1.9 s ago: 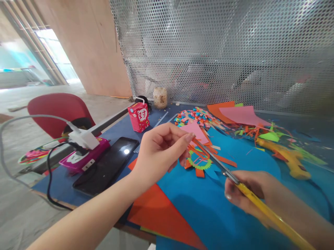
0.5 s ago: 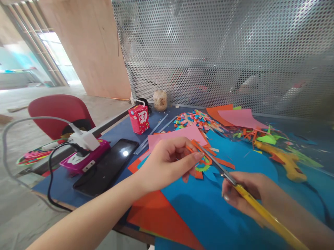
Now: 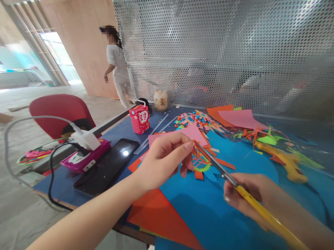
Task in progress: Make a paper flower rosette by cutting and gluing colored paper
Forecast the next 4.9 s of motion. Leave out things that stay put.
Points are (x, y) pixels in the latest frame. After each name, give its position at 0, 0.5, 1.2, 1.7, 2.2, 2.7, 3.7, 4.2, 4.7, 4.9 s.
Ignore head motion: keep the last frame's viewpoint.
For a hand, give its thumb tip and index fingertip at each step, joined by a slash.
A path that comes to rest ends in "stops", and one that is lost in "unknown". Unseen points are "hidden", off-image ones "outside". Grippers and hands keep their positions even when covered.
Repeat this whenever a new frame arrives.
scissors with yellow and red handles: (244, 192) (243, 192) (243, 192) (244, 192) (244, 193) (244, 192) (246, 192) (245, 190) (241, 186) (243, 185)
left hand: (196, 143)/(192, 157) (191, 148)/(193, 161) (187, 144)/(192, 154) (189, 148)/(193, 154) (188, 148)/(192, 154) (191, 150)/(195, 157) (196, 149)/(195, 161) (193, 148)/(191, 160) (196, 150)/(194, 162) (195, 146)/(194, 153)

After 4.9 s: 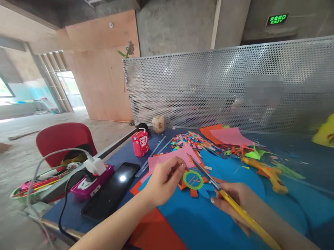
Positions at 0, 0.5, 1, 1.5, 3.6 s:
scissors with yellow and red handles: (226, 197) (222, 196) (224, 195) (224, 195) (237, 184)
thin orange paper strip: (187, 168) (187, 162) (191, 167) (188, 166) (181, 163)
left hand: (185, 165)/(185, 172) (191, 162)/(188, 159) (194, 167)/(188, 169) (192, 166)/(190, 168) (182, 160)/(182, 163)
right hand: (207, 200)/(220, 205) (207, 195)/(215, 201) (207, 193)/(223, 201) (207, 193)/(219, 201) (182, 198)/(175, 203)

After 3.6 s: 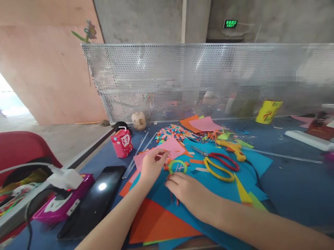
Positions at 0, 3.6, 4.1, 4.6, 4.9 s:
left hand: (169, 152)/(169, 155) (173, 180)/(186, 172) (164, 152)/(165, 149) (171, 162)/(172, 148) (176, 173)/(178, 159)

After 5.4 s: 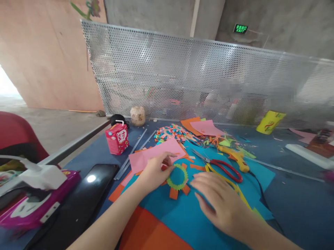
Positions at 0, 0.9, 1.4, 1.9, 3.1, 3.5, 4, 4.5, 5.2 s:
green, blue and orange paper rosette: (177, 177) (175, 162) (178, 173) (176, 171) (185, 177) (185, 177) (185, 177) (185, 174) (183, 173)
yellow hot glue gun: (235, 156) (235, 156) (235, 156) (240, 153) (259, 131) (288, 125) (305, 127) (276, 143) (279, 146)
left hand: (173, 166)/(176, 157) (178, 159)/(174, 154) (175, 173)/(182, 165) (167, 173)/(174, 169) unknown
right hand: (202, 191)/(191, 181) (193, 162)/(194, 152) (222, 151)/(226, 152) (232, 149)/(232, 148) (224, 140)/(232, 139) (230, 140)/(239, 139) (233, 138)/(243, 139) (217, 150)/(226, 145) (215, 151)/(223, 145)

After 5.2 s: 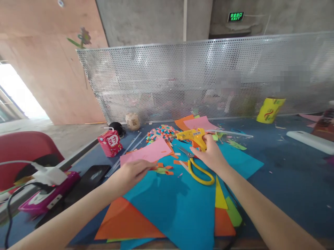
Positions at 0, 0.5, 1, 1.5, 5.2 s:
green, blue and orange paper rosette: (162, 169) (167, 165) (169, 162) (156, 156) (157, 154)
yellow hot glue gun: (194, 137) (188, 141) (201, 132) (195, 144) hidden
left hand: (148, 169)/(156, 168) (158, 161)/(160, 157) (157, 164)/(164, 163) (143, 155)/(148, 154) (145, 156)/(149, 155)
right hand: (191, 147)/(199, 140) (185, 148)/(193, 146) (193, 145)/(205, 138) (188, 157)/(194, 154) unknown

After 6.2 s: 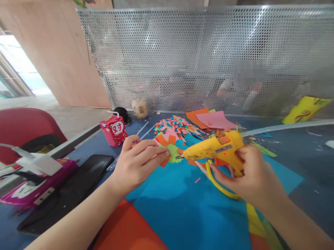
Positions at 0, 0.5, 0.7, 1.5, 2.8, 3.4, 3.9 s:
green, blue and orange paper rosette: (173, 153) (173, 153) (173, 153) (171, 151) (169, 145) (178, 153) (186, 163)
yellow hot glue gun: (217, 149) (215, 149) (216, 149) (218, 146) (236, 152) (246, 167) (246, 167)
left hand: (162, 154)/(168, 153) (163, 154)/(169, 153) (163, 154)/(169, 154) (159, 151)/(167, 151) (158, 147)/(162, 147) (169, 156)/(169, 152) (149, 171)/(155, 159)
right hand: (211, 164)/(226, 157) (213, 163)/(228, 157) (214, 162)/(226, 160) (222, 160)/(231, 157) (233, 155)/(240, 158) (184, 156)/(188, 161) (201, 168)/(195, 167)

